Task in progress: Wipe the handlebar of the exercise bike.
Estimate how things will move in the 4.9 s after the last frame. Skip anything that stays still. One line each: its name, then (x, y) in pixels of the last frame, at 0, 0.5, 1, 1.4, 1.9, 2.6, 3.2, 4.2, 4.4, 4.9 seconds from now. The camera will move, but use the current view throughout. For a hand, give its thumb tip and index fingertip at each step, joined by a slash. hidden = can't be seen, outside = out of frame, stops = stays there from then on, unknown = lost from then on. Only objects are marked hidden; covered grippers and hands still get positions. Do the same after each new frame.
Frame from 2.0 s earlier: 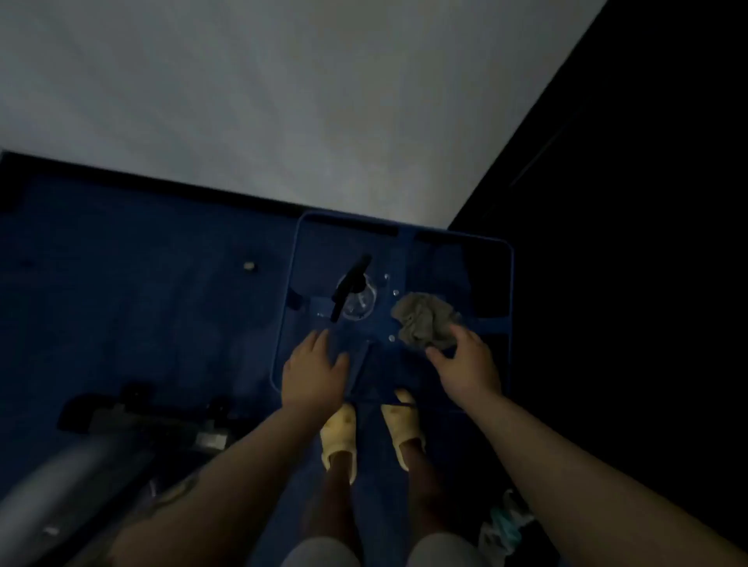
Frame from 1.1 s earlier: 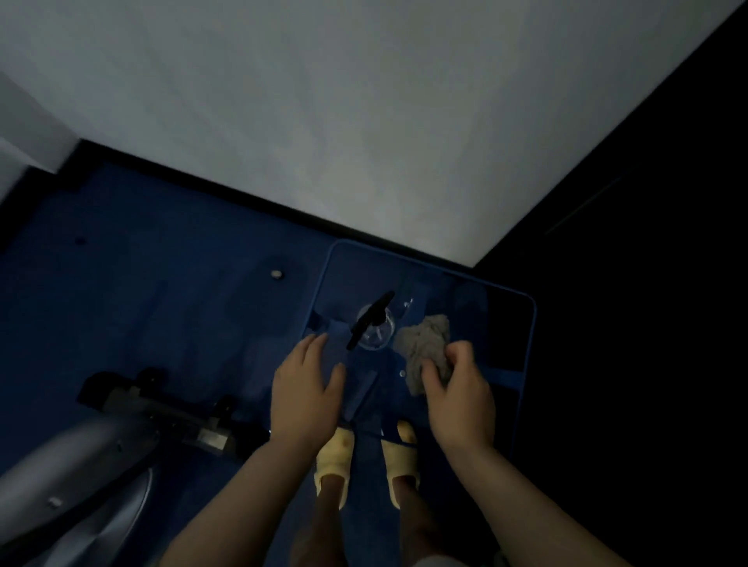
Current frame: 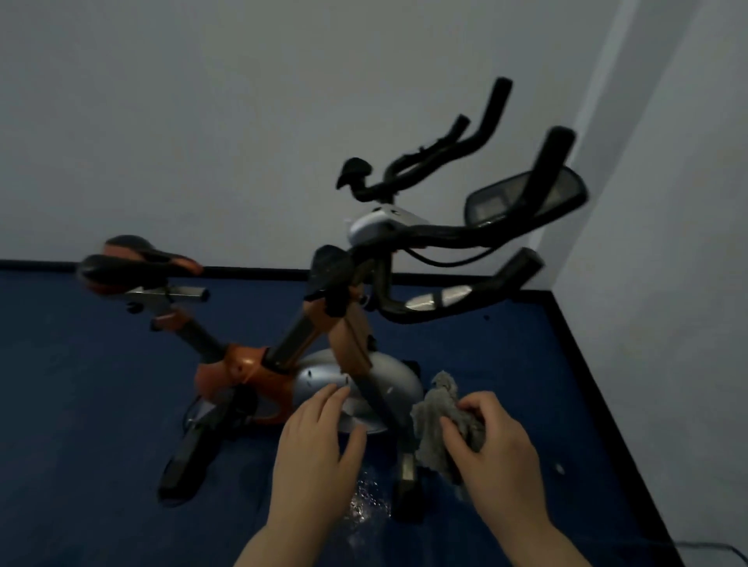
grey rag: (442, 426) (323, 362) (330, 244) (341, 251) (347, 262) (325, 262) (323, 262) (334, 262) (323, 273) (325, 278)
left hand: (362, 421)/(351, 378) (252, 351)/(257, 312) (295, 255)/(307, 234) (309, 253)/(325, 238) (310, 256)/(327, 239) (299, 251)/(315, 240) (306, 247)/(321, 236) (308, 259)/(324, 245) (306, 257)/(325, 243) (309, 256)/(327, 238)
right hand: (438, 427)/(454, 420) (323, 347)/(340, 340) (325, 239)/(336, 230) (330, 255)/(340, 246) (336, 255)/(343, 247) (320, 254)/(321, 247) (315, 238)/(331, 231) (308, 275)/(312, 266) (305, 278)/(309, 270) (304, 276)/(311, 272)

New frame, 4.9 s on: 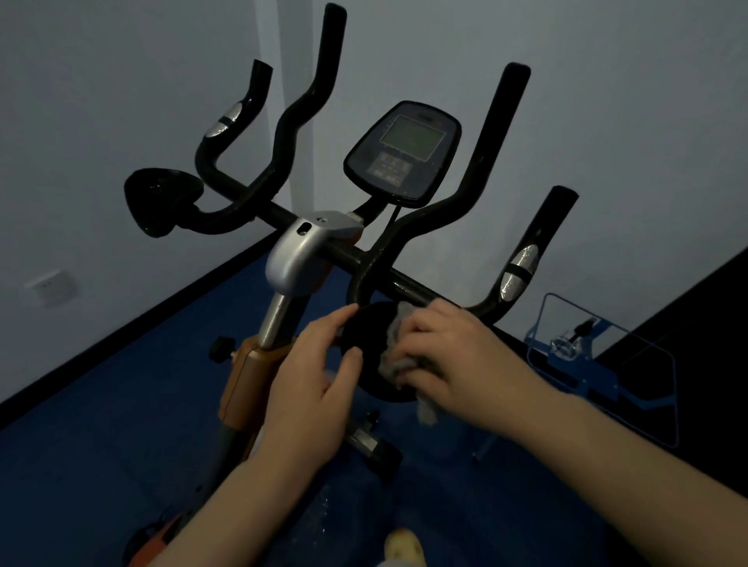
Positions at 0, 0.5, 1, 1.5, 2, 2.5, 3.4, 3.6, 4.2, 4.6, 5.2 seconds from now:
grey rag: (406, 353) (449, 379) (456, 296) (402, 284) (429, 302) (507, 276) (556, 205) (554, 220) (557, 224) (534, 234) (452, 318)
left hand: (357, 349)/(360, 306) (377, 328)/(380, 288) (387, 302)/(392, 282) (381, 302)/(384, 294) (386, 302)/(392, 288) (462, 273)/(470, 259) (466, 272)/(472, 268) (464, 273)/(471, 269) (471, 272)/(475, 268) (461, 269)/(469, 267) (386, 300)/(390, 288)
right hand: (391, 376)/(383, 364) (425, 341)/(426, 332) (446, 302)/(440, 287) (395, 291)/(391, 271) (427, 317)/(418, 294) (510, 273)/(506, 264) (548, 190)/(553, 191) (576, 177)/(573, 172) (553, 235)/(561, 226) (513, 258)/(514, 261) (453, 332)/(442, 304)

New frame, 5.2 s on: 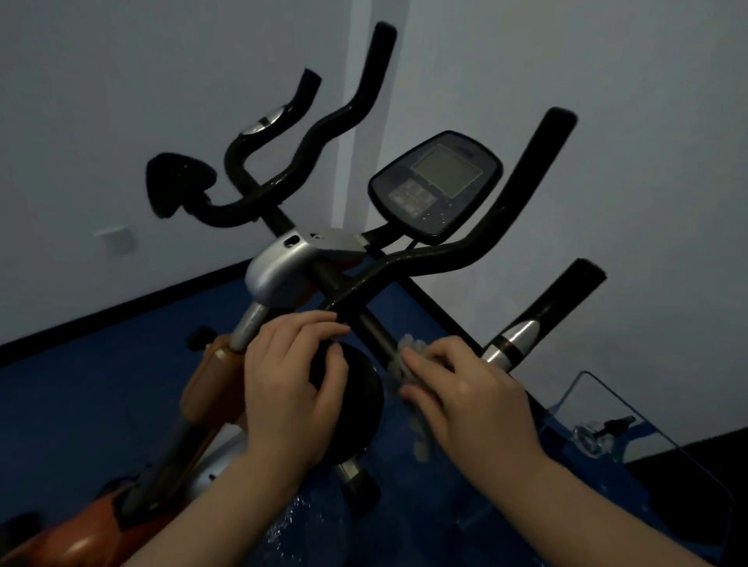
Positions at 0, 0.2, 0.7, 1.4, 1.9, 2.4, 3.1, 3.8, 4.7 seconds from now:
grey rag: (413, 380) (396, 370) (394, 364) (460, 378) (520, 308) (565, 284) (356, 308) (326, 321) (401, 280)
left hand: (335, 341)/(344, 329) (333, 345)/(342, 330) (331, 342)/(342, 331) (408, 332)/(423, 323) (416, 326)/(427, 328) (418, 322)/(430, 326) (292, 341)/(297, 328) (293, 333)/(303, 347) (336, 310)/(341, 298)
right hand: (408, 397)/(405, 362) (378, 347)/(380, 319) (372, 346)/(381, 334) (477, 371)/(463, 349) (551, 322)/(550, 288) (585, 265)/(584, 243) (345, 300)/(343, 285) (320, 326)/(292, 315) (397, 272)/(371, 253)

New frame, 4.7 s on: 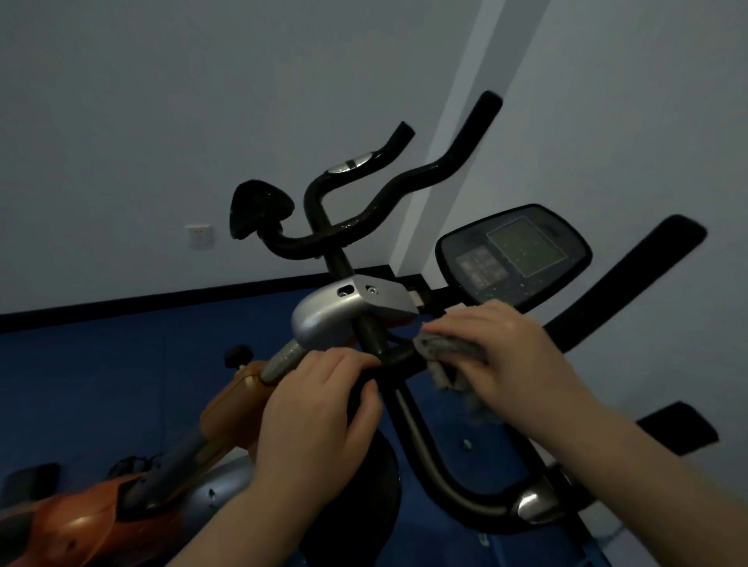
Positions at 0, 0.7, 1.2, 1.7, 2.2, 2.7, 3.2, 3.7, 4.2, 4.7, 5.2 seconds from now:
grey rag: (452, 365) (535, 368) (555, 333) (644, 313) (716, 237) (596, 313) (577, 344) (526, 354) (386, 371) (431, 327) (377, 313)
left hand: (373, 384)/(382, 369) (441, 362)/(447, 336) (510, 360)/(515, 337) (516, 357)/(540, 336) (518, 357)/(544, 333) (520, 357)/(544, 334) (487, 349)/(496, 328) (406, 370)/(414, 345) (342, 369)/(367, 369) (352, 369)/(366, 368) (349, 372)/(361, 370)
right hand: (449, 354)/(426, 327) (531, 343)/(518, 315) (561, 329)/(543, 310) (658, 301)/(641, 282) (721, 194)/(718, 167) (586, 302)/(584, 278) (566, 314)/(566, 289) (535, 341)/(536, 304) (371, 364)/(362, 335) (412, 303)/(395, 282) (359, 326)/(356, 317)

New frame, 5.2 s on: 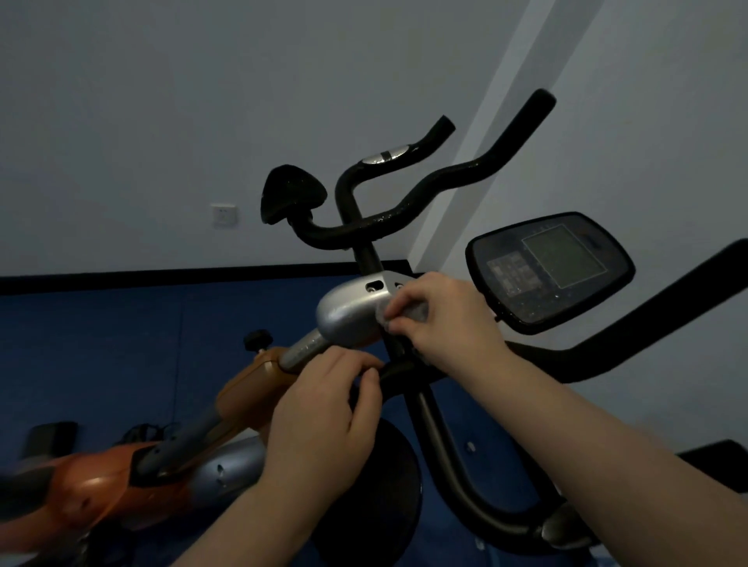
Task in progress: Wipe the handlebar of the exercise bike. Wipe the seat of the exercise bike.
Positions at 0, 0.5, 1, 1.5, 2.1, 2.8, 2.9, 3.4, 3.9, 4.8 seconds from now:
grey rag: (406, 313) (403, 327) (402, 339) (334, 547) outside hidden hidden outside outside outside
left hand: (375, 373)/(386, 371) (377, 377)/(389, 372) (374, 392)/(386, 377) outside/(175, 563) unknown
right hand: (385, 325)/(384, 316) (380, 341)/(378, 329) (386, 347)/(379, 325) outside/(296, 519) unknown

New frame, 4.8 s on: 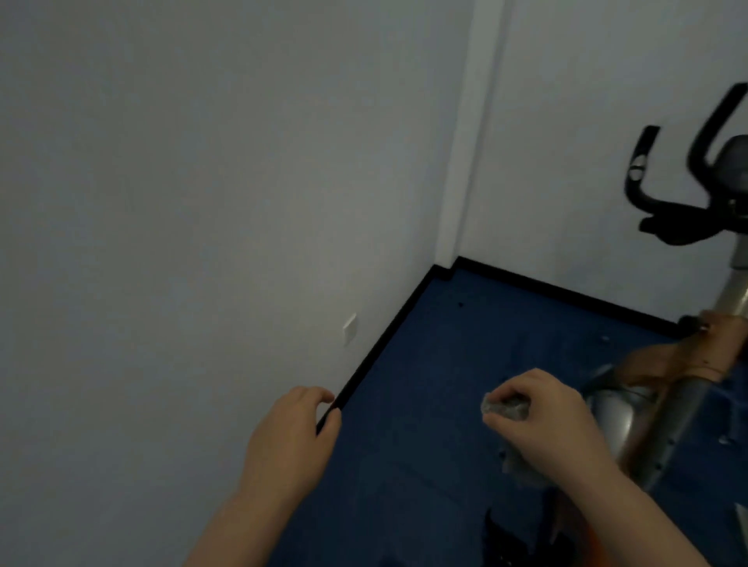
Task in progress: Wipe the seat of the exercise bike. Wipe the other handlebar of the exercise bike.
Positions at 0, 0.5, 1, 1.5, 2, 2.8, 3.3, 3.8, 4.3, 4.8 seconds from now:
grey rag: (507, 415) (607, 350) (671, 258) (717, 227) (682, 214) (687, 198) (705, 205) (673, 229) (681, 196) (663, 212)
left hand: (334, 402)/(332, 389) (453, 284)/(451, 269) (506, 222)/(503, 215) (608, 196)/(613, 195) (668, 195)/(676, 191) (668, 197)/(678, 194) (664, 200)/(676, 195) (665, 197)/(678, 194) (648, 187)/(667, 188) (653, 189)/(667, 192)
right hand: (485, 417)/(489, 412) (580, 340)/(590, 333) (652, 255)/(659, 247) (703, 221)/(716, 216) (671, 212)/(673, 205) (681, 216)/(676, 200) (704, 223)/(698, 207) (680, 220)/(683, 209) (691, 190)/(688, 182) (661, 211)/(660, 201)

